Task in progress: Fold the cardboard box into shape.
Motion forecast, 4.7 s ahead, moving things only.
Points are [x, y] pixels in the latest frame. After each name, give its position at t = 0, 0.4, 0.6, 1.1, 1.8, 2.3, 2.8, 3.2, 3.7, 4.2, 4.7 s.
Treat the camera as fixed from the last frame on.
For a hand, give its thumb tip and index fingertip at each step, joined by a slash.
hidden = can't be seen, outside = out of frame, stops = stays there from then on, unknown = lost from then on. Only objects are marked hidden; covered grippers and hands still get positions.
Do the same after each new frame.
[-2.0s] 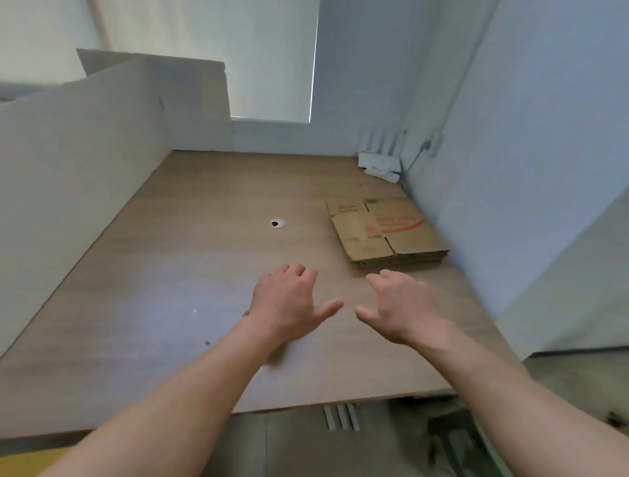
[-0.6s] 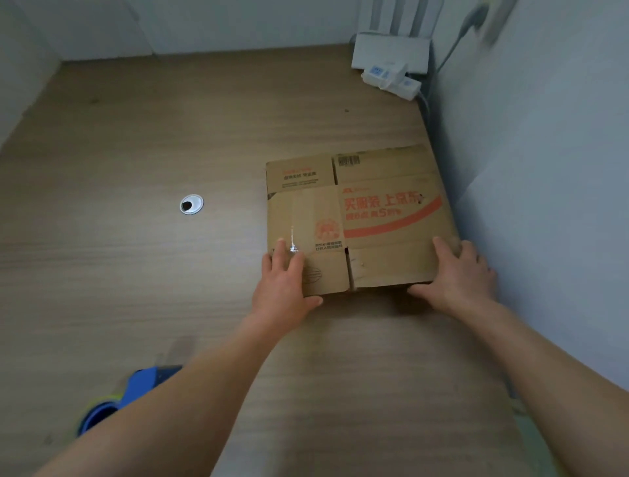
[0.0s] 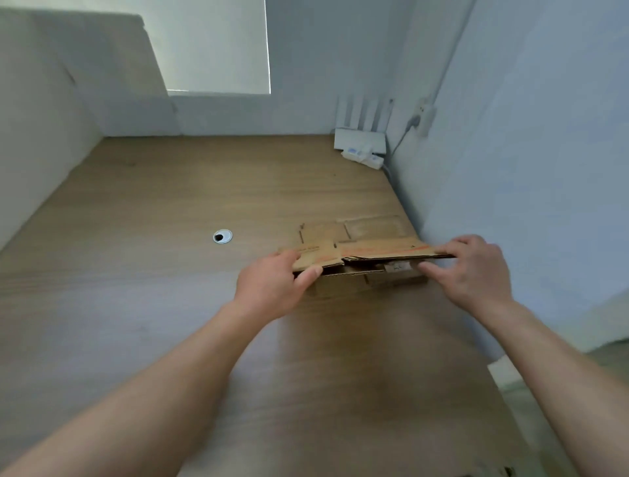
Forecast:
brown cardboard box with red print: [371, 256] [372, 286] [383, 299] [408, 354] [402, 351] [390, 330] [391, 338] [390, 335] [374, 377] [361, 356] [364, 351]
left hand: [315, 265]/[297, 257] [293, 288]/[289, 290] [296, 286]/[291, 302] [316, 301]/[331, 304] [306, 300]/[318, 307] [312, 295]/[316, 298] [375, 362]/[355, 322] [363, 328]/[295, 259] [330, 351]/[336, 337] [314, 343]/[306, 317] [367, 363]/[324, 333]
right hand: [414, 265]/[431, 258] [424, 268]/[466, 287] [441, 264]/[466, 281] [453, 262]/[460, 244] [440, 277]/[440, 230] [396, 285]/[405, 291] [435, 262]/[415, 278] [456, 257]/[426, 268] [404, 351]/[412, 341] [387, 311]/[388, 308] [386, 308]/[383, 301]

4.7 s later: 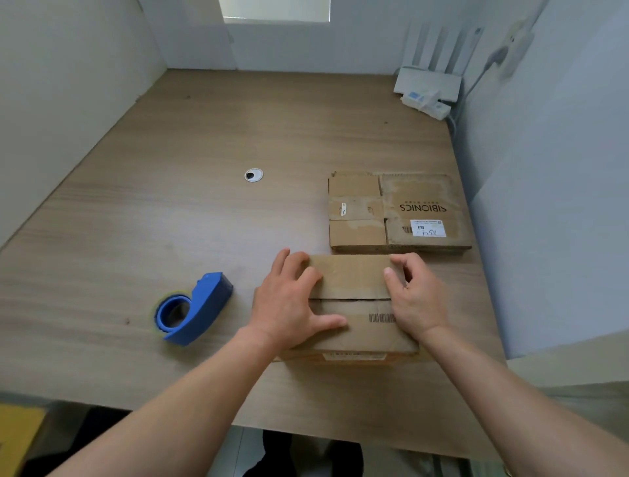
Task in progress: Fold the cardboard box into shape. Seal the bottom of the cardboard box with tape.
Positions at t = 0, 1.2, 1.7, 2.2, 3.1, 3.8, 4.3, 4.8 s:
brown cardboard box with red print: [349, 306] [318, 291] [326, 290] [334, 305] [336, 296] [336, 296] [336, 296] [329, 312]
blue tape dispenser: [194, 309] [186, 298] [200, 271] [307, 258] [304, 259] [276, 246] [300, 256] [318, 271]
left hand: [348, 318]/[316, 281] [216, 330]/[195, 304] [195, 298]/[185, 297] [278, 280]/[293, 266] [273, 275]/[288, 267] [270, 239]/[247, 244] [315, 245]/[287, 245] [331, 258]/[309, 259]
right hand: [388, 268]/[389, 261] [333, 283]/[342, 271] [334, 281]/[336, 260] [359, 293]/[354, 245] [355, 269]/[352, 269] [388, 255]/[387, 268] [400, 266]/[397, 285] [409, 294]/[399, 310]

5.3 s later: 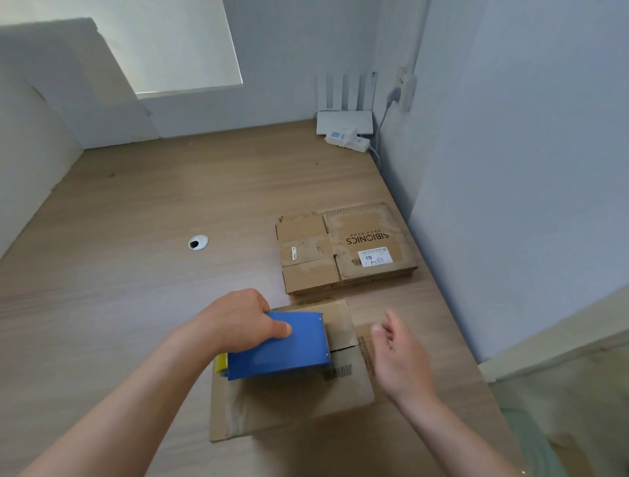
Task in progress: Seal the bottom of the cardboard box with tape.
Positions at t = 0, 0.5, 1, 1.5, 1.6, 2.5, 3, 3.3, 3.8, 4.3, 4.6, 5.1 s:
brown cardboard box with red print: [298, 382] [292, 368] [289, 365] [293, 365] [292, 366] [296, 363] [301, 364] [284, 378] [299, 383] [278, 419] [260, 394] [268, 394]
blue tape dispenser: [277, 345] [204, 362] [129, 398] [193, 388] [200, 390] [116, 410] [116, 410] [116, 410] [116, 410] [116, 410] [116, 410] [122, 400]
left hand: [290, 322]/[270, 326] [206, 346]/[170, 356] [121, 383]/[95, 400] [175, 366]/[155, 374] [181, 366]/[167, 371] [142, 408]/[126, 388] [246, 351]/[229, 351] [349, 376]/[326, 332] [263, 364]/[242, 340] [252, 396]/[202, 367] [177, 376]/[160, 349] [122, 428]/[108, 425]
right hand: [375, 324]/[384, 309] [351, 330]/[348, 360] [349, 330]/[351, 355] [350, 330]/[348, 356] [345, 329]/[345, 355] [351, 330]/[350, 354] [351, 331]/[345, 345] [354, 378]/[334, 377] [333, 389]/[333, 343] [312, 409]/[335, 431] [291, 392]/[304, 392] [229, 405]/[244, 372]

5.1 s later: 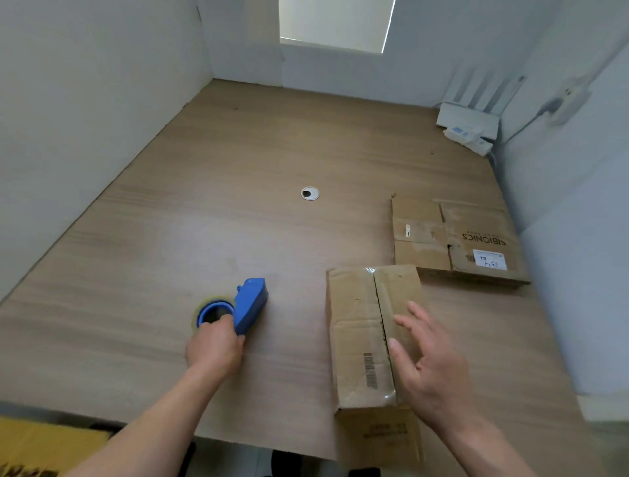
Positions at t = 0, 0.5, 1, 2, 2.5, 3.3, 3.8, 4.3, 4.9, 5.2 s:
blue tape dispenser: [234, 308] [279, 271] [332, 258] [306, 252] [284, 265] [291, 270] [275, 271] [293, 273] [254, 298] [249, 306]
left hand: [240, 330]/[228, 323] [258, 290]/[256, 289] [314, 272]/[303, 266] [324, 237]/[281, 251] [296, 249]/[265, 265] [300, 251]/[283, 269] [282, 255]/[260, 273] [303, 254]/[278, 254] [255, 323]/[244, 316] [379, 271]/[374, 265]
right hand: [390, 340]/[392, 317] [367, 284]/[366, 245] [395, 287]/[383, 245] [446, 233]/[445, 250] [409, 257]/[410, 273] [383, 270]/[388, 241] [371, 293]/[382, 257] [373, 292]/[383, 255] [374, 294]/[381, 257] [376, 289]/[377, 264]

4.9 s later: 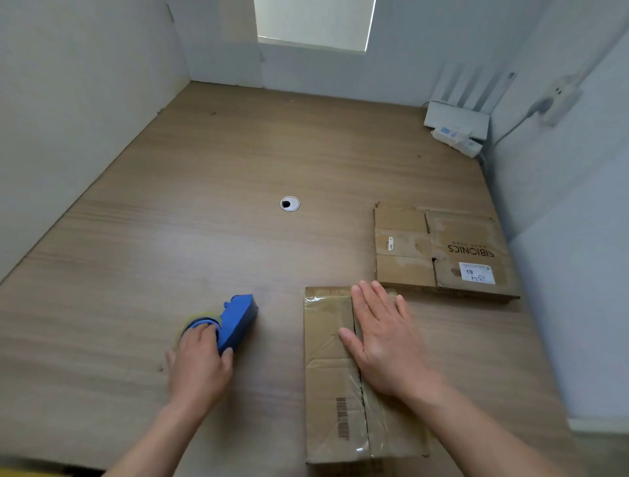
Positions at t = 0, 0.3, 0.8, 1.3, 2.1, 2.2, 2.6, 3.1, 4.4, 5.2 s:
brown cardboard box with red print: [361, 377] [362, 379] [359, 380] [358, 401] [413, 401] [416, 391] [416, 389] [365, 382] [355, 368] [355, 368]
blue tape dispenser: [224, 324] [219, 333] [219, 333] [219, 333] [219, 333] [219, 333] [219, 333] [219, 333] [255, 286] [326, 304]
left hand: [223, 352]/[213, 345] [349, 301]/[347, 290] [326, 282]/[331, 304] [334, 376]/[323, 334] [391, 408]/[377, 354] [392, 373]/[379, 321] [396, 396]/[361, 351] [330, 353]/[316, 318] [231, 313]/[228, 304] [303, 322]/[280, 314]
right hand: [344, 327]/[355, 281] [346, 320]/[351, 289] [381, 289]/[378, 307] [401, 312]/[384, 321] [487, 402]/[492, 417] [478, 426]/[490, 405] [473, 393]/[479, 344] [404, 408]/[431, 335] [352, 289]/[337, 253] [367, 283]/[360, 281]

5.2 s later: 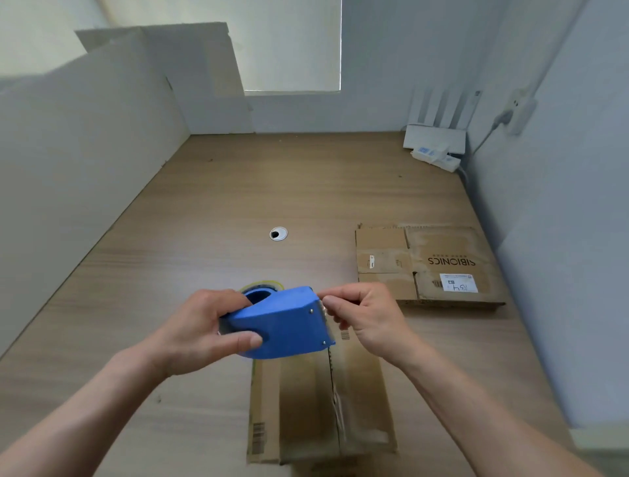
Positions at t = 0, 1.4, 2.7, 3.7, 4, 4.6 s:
blue tape dispenser: [277, 321] [248, 300] [230, 320] [187, 368] stops
left hand: [257, 338]/[240, 333] [257, 284]/[238, 299] [237, 305]/[208, 316] [303, 320]/[277, 293] [305, 318]/[282, 290] [307, 298]/[310, 318]
right hand: [325, 300]/[315, 297] [375, 290]/[388, 270] [320, 331]/[339, 288] [319, 333]/[340, 288] [324, 329]/[339, 285] [333, 300]/[335, 313]

